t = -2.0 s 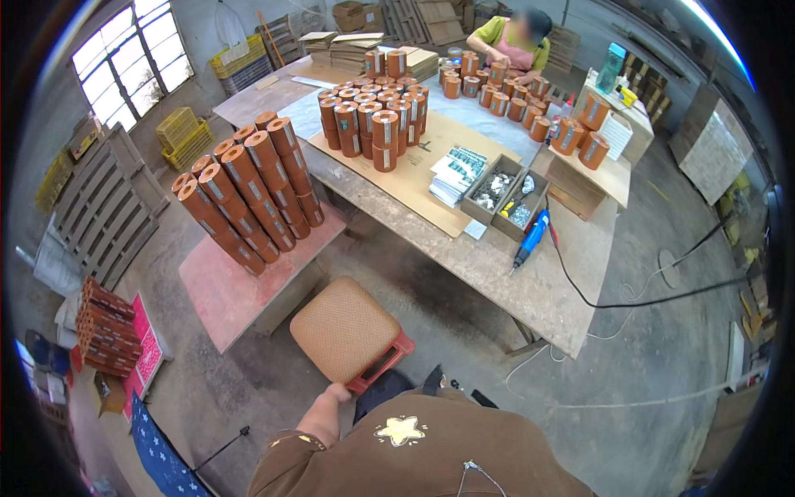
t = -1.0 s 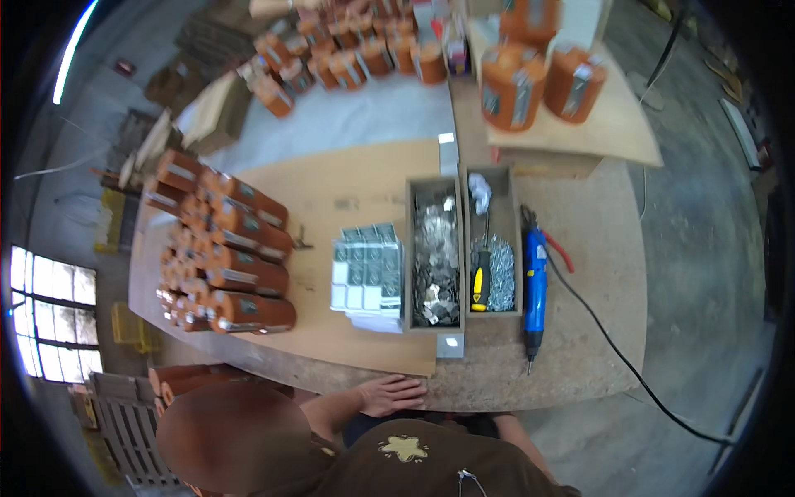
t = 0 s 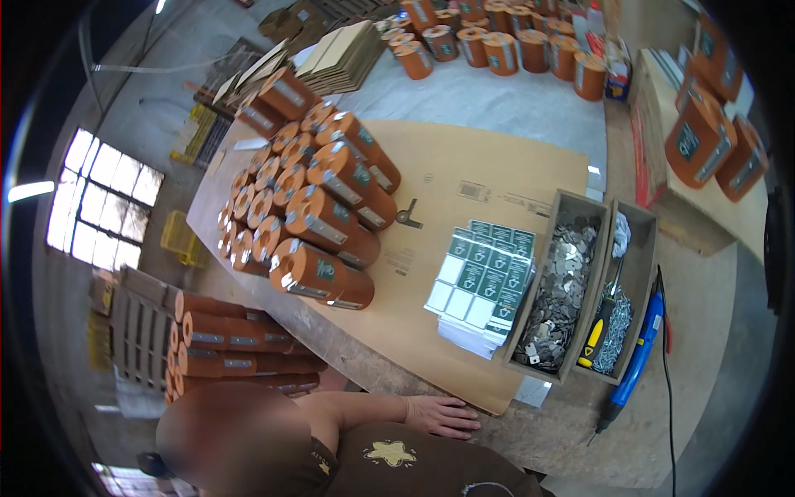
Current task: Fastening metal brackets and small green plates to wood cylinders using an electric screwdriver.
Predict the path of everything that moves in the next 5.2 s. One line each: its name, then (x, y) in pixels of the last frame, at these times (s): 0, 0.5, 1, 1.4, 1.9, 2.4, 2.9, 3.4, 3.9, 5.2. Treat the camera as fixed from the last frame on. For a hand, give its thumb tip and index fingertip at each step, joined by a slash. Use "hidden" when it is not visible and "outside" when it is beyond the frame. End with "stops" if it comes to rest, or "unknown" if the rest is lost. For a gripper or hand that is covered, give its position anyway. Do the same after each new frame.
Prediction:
sheet of green labels: (478, 285) (478, 285) (478, 285) (478, 285) (478, 285) (478, 285) (489, 260) (474, 302) (426, 358) (437, 367)
left hand: (441, 436)/(471, 434) (461, 426)/(482, 429) (473, 417)/(478, 405) (462, 422)/(466, 410) (455, 428)/(454, 418) (449, 430)/(446, 423) (452, 264)/(432, 252) (449, 315)/(447, 296) (421, 390)/(398, 338) (431, 393)/(427, 384)
right hand: (497, 418)/(499, 417) (524, 416)/(528, 414) unknown

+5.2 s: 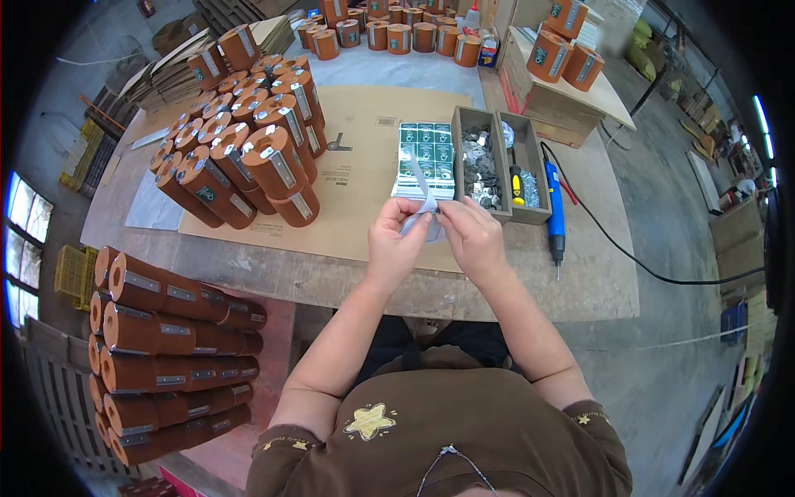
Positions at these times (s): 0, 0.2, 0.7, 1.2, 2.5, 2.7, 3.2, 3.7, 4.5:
sheet of green labels: (421, 199) (423, 200) (419, 201) (418, 187) (425, 182) stops
small green label: hidden hidden hidden (469, 171) (433, 273) (443, 254) (472, 261) (465, 280) (444, 299)
wood cylinder with metal strips: (135, 280) (135, 280) (135, 280) (135, 280) (135, 280) (135, 280) (137, 275) (358, 259) (427, 290)
left hand: (428, 215)/(421, 209) (431, 213)/(422, 205) (430, 215)/(422, 208) (405, 194)/(396, 188) (425, 288)/(419, 289) (308, 265)/(295, 251) (145, 274)/(125, 275) (322, 267)/(317, 241) (420, 281)/(411, 258)
right hand: (444, 216)/(443, 205) (441, 219)/(441, 208) (446, 217)/(445, 208) (483, 175)/(474, 176) (440, 263)/(439, 262) (452, 253)/(453, 250) (484, 256)/(481, 253) (475, 273)/(475, 268) (453, 293)/(453, 298)

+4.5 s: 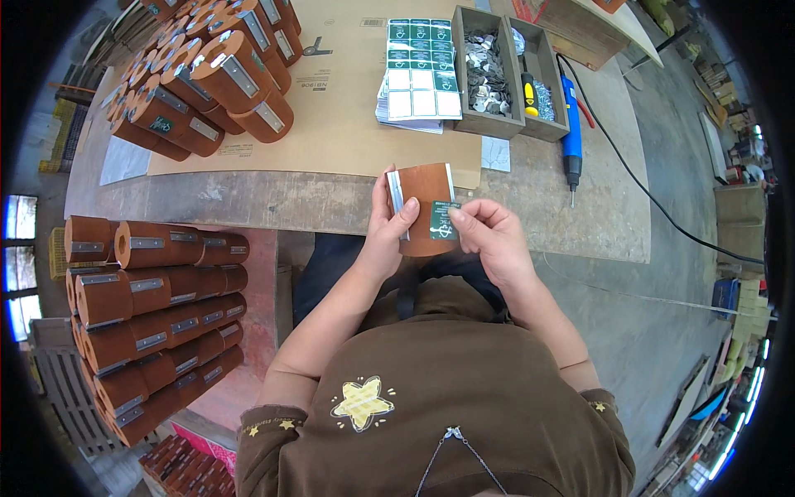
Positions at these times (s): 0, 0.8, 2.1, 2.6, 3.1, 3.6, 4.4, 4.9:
wood cylinder with metal strips: (424, 209) (427, 211) (431, 215) (457, 200) (483, 212) (455, 229) (467, 214) (511, 198)
left hand: (414, 197)/(404, 169) (438, 223)/(399, 167) (431, 213)/(410, 162) (460, 243)/(448, 163) (476, 248)/(467, 186) (458, 262)/(434, 193) (469, 252)/(448, 180) (471, 241)/(467, 186)
right hand: (456, 213)/(456, 219) (445, 205)/(451, 215) (440, 242)/(469, 161) (452, 231)/(478, 163) (477, 241)/(505, 184) (452, 259)/(479, 195) (457, 249)/(491, 189) (492, 226)/(533, 181)

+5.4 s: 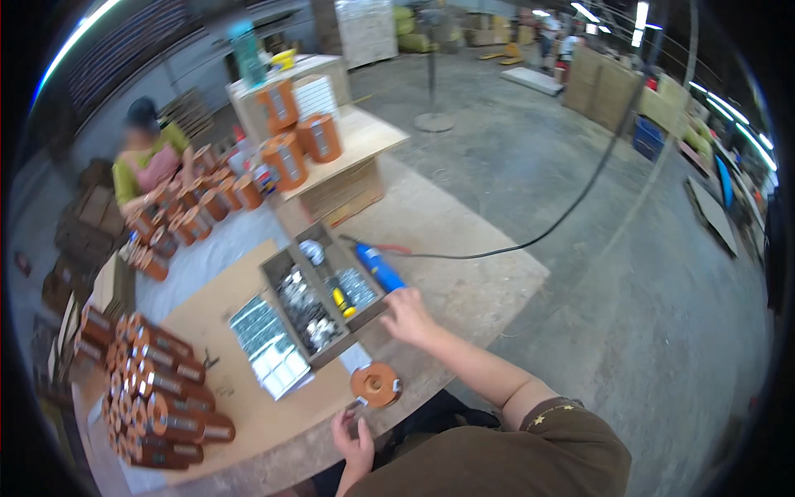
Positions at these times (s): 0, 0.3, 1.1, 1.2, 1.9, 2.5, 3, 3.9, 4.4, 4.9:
blue electric screwdriver: (380, 270) (388, 261) (511, 288) (513, 289) (574, 279) (551, 288) (512, 290) (491, 335) (471, 329) (458, 318)
small silver screw: hidden hidden hidden hidden hidden hidden (400, 356) (389, 375) (394, 388) (382, 381)
left hand: (362, 421)/(344, 407) (328, 362)/(315, 350) (359, 289)/(361, 285) (358, 290)/(361, 286) (361, 286)/(356, 281) (361, 273)/(359, 266) (400, 364)/(393, 352) (389, 376)/(382, 363) (390, 391)/(385, 379) (377, 384)/(370, 367)
right hand: (386, 320)/(388, 299) (406, 292)/(412, 266) (495, 311)/(483, 280) (500, 305)/(486, 278) (585, 276)/(569, 229) (570, 273)/(549, 238) (535, 270)/(510, 240) (484, 347)/(469, 275) (455, 359)/(433, 266) (465, 327)/(440, 272)

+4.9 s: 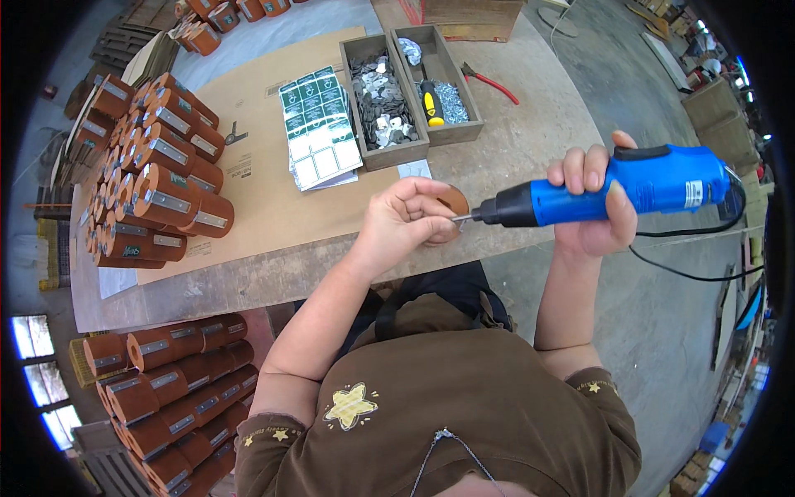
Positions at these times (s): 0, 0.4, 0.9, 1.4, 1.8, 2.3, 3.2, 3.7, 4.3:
wood cylinder with metal strips: (446, 209) (446, 209) (446, 209) (446, 209) (446, 209) (438, 213) (453, 223) (455, 223) hidden
blue electric screwdriver: (605, 190) (606, 185) (606, 193) (618, 205) (625, 216) (623, 227) (614, 235) (599, 243) (584, 238)
small silver screw: (451, 220) (458, 211) (464, 217) (477, 216) (487, 223) (481, 237) (464, 246) (438, 250) (427, 248)
small metal bracket plate: hidden hidden hidden hidden (387, 117) (426, 222) (448, 245) (448, 246) hidden
left hand: (445, 220)/(444, 196) (446, 210)/(454, 205) (459, 219)/(464, 221) (385, 123)/(384, 115) (386, 121)/(382, 114) (413, 233)/(416, 226) (440, 252)/(448, 234) (442, 253)/(448, 236) unknown
right hand: (620, 204)/(621, 128) (638, 184)/(634, 129) (630, 196)/(631, 138) (653, 207)/(652, 159) (662, 220)/(662, 171) (659, 228)/(658, 174) (633, 236)/(642, 170) (576, 241)/(605, 165) (529, 235)/(573, 165)

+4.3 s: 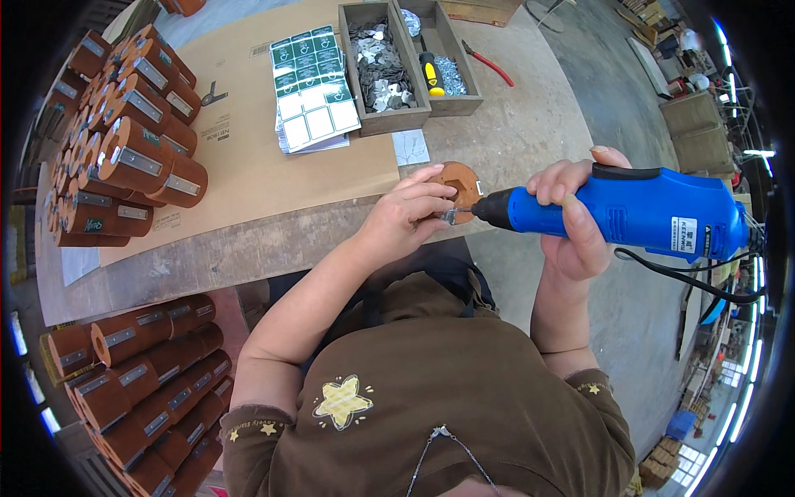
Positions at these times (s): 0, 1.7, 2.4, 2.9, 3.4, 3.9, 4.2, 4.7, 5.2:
blue electric screwdriver: (615, 209) (609, 205) (616, 211) (636, 238) (639, 246) (638, 236) (631, 176) (626, 164) (625, 176)
small metal bracket plate: hidden (438, 220) (441, 216) (452, 209) (457, 212) (454, 212) hidden hidden hidden
right hand: (566, 201)/(604, 141) (528, 208)/(574, 138) (568, 215)/(600, 138) (642, 246)/(671, 164) (633, 252)/(665, 169) (596, 241)/(633, 155) (533, 173)/(572, 119) (506, 178)/(548, 113) (507, 185)/(550, 121)

